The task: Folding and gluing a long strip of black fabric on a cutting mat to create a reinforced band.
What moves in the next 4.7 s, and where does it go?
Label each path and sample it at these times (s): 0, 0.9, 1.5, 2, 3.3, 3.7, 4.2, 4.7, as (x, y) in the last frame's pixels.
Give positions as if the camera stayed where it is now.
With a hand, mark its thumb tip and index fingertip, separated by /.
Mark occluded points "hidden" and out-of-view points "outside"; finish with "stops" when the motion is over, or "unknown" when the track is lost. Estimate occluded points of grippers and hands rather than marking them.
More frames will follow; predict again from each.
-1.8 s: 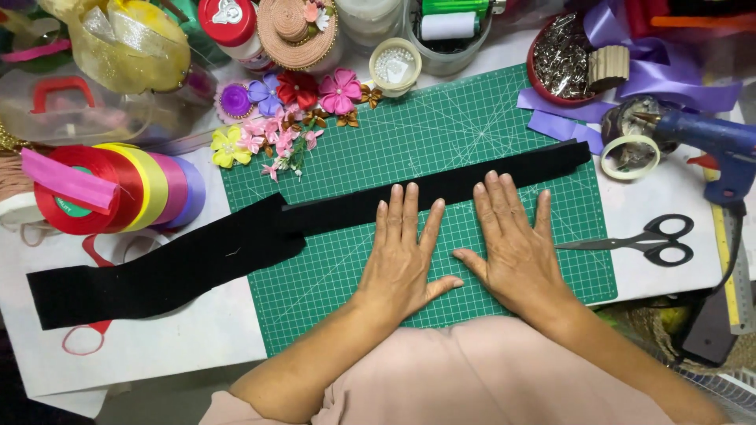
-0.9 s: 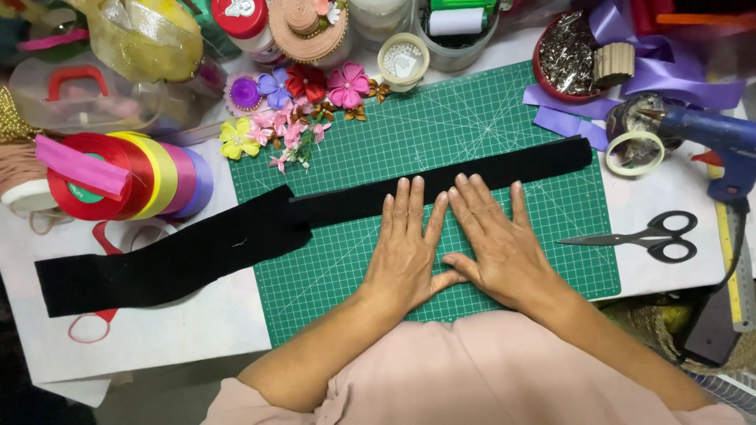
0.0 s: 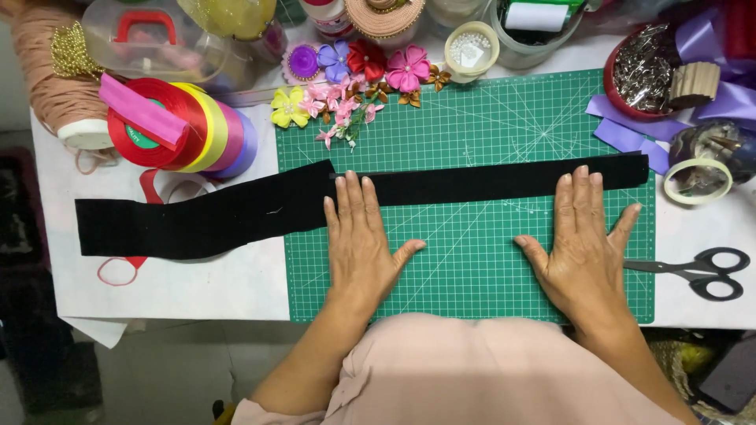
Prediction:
black fabric strip with grey backing: (490, 182) (482, 180) (476, 189) (464, 214) (470, 200) stops
left hand: (426, 240)/(366, 180) (354, 191)/(355, 172) (353, 195)/(349, 178) (308, 194)/(294, 147) (351, 176)/(371, 178) (395, 247)/(401, 197) (441, 286)/(430, 207) (450, 286)/(456, 207)
right hand: (518, 238)/(567, 175) (571, 187)/(572, 167) (595, 189)/(600, 174) (595, 219)/(614, 192) (576, 202)/(564, 193) (532, 243)/(530, 210) (497, 269)/(511, 215) (484, 261)/(487, 217)

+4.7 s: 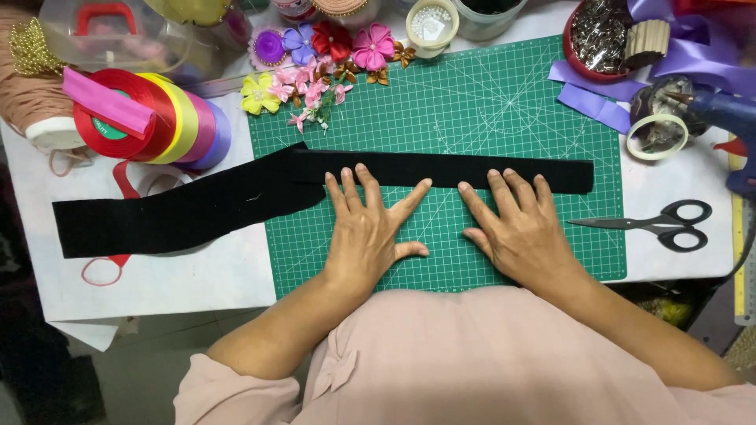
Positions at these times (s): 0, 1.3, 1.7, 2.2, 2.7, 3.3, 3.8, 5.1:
black fabric strip with grey backing: (442, 171) (444, 168) (450, 156) (450, 148) (447, 157) stops
left hand: (431, 257)/(431, 178) (387, 222)/(350, 166) (356, 181)/(352, 138) (344, 152)/(350, 175) (402, 181)/(405, 177) (419, 175)/(409, 177) (415, 173)/(400, 174) (491, 219)/(482, 163)
right hand: (461, 228)/(462, 186) (542, 183)/(557, 167) (555, 152)/(551, 132) (565, 143)/(572, 157) (508, 183)/(506, 168) (466, 169)/(472, 171) (467, 164)/(477, 167) (559, 158)/(567, 152)

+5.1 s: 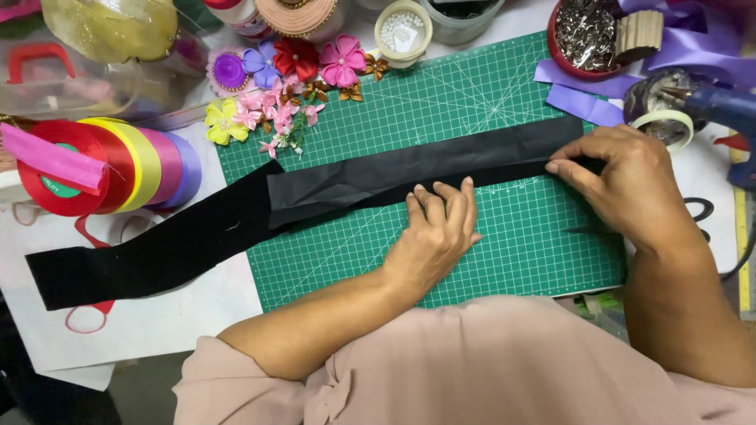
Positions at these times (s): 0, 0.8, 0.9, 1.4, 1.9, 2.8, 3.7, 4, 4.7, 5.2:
left hand: (484, 234)/(469, 180) (512, 243)/(525, 168) (512, 243)/(525, 168) (516, 242)/(526, 165) (498, 256)/(477, 180) (349, 214)/(343, 204) (294, 215)/(260, 183) (297, 215)/(259, 179) (325, 248)/(326, 209) (406, 243)/(373, 199)
right hand: (549, 166)/(558, 159) (556, 160)/(578, 160) (566, 157)/(578, 159) (550, 166)/(548, 162) (495, 225)/(509, 174) (500, 232)/(513, 172) (499, 231)/(513, 175) (500, 230)/(513, 175) (502, 224)/(513, 173) (504, 222)/(515, 171)

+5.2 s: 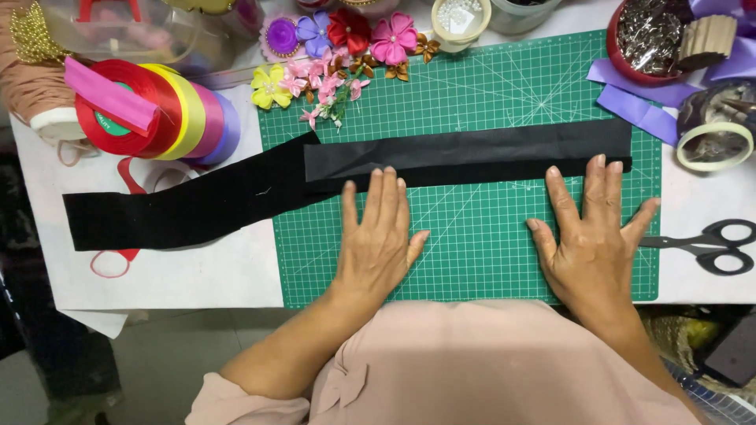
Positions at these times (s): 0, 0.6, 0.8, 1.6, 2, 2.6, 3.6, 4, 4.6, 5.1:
black fabric strip with grey backing: (467, 157) (466, 158) (469, 157) (469, 159) (464, 160) (462, 159) (454, 169) stops
blue hot glue gun: outside outside outside outside outside hidden (523, 180) (512, 178) stops
left hand: (429, 231)/(402, 182) (464, 251)/(464, 182) (465, 252)/(466, 180) (423, 198)/(443, 161) (420, 180)/(423, 152) (415, 185)/(413, 165) (425, 189)/(436, 194) stops
right hand: (533, 221)/(552, 170) (515, 225)/(545, 168) (479, 234)/(498, 174) (741, 231)/outside outside (739, 195)/(717, 189) (529, 206)/(576, 223) (520, 202)/(562, 214) stops

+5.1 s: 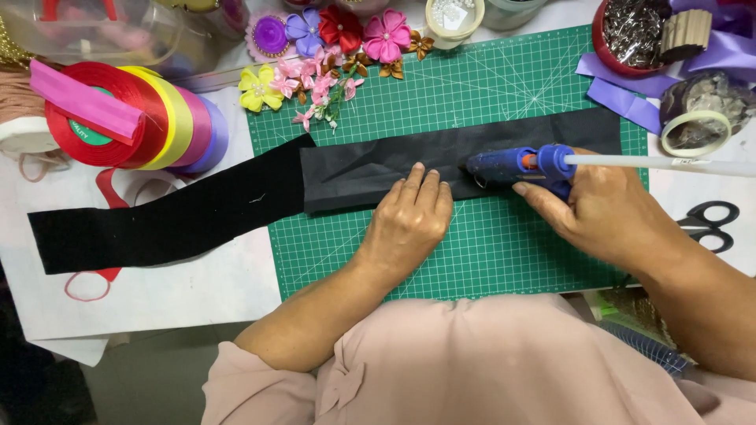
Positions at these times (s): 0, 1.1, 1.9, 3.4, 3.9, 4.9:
blue hot glue gun: (527, 168) (545, 164) (568, 161) (632, 161) (642, 161) (689, 166)
right hand: (525, 192)/(565, 203) (540, 189)/(595, 213) (562, 187)/(619, 219) (616, 186)/(679, 231) (626, 185)/(684, 228) (664, 184)/(698, 220)

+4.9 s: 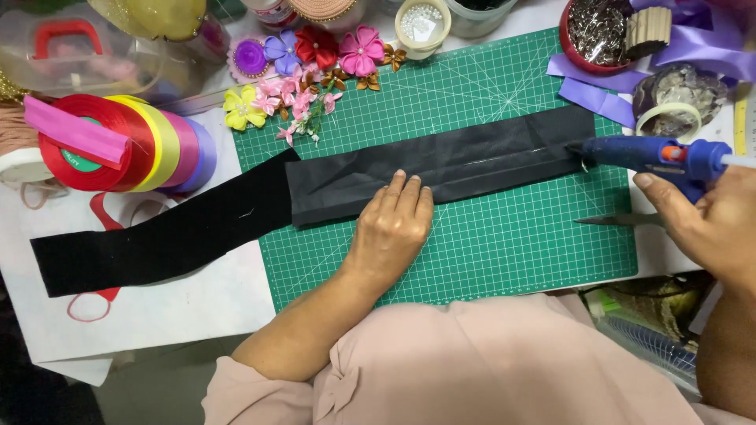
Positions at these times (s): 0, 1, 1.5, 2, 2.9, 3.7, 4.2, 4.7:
blue hot glue gun: (661, 157) (674, 141) (700, 138) (745, 100) outside stops
left hand: (414, 192)/(425, 192) (413, 191)/(425, 190) (413, 193)/(425, 191) (428, 194)/(426, 189) (429, 190)/(418, 183) (434, 195)/(425, 187) (439, 186)/(418, 185) (442, 179)/(420, 182)
right hand: (644, 176)/(680, 210) (653, 161)/(677, 176) (690, 155)/(709, 144) (720, 120)/(690, 112) (717, 160)/(717, 156) (546, 125)/(548, 98) (578, 159)/(586, 138) (575, 153)/(588, 147)

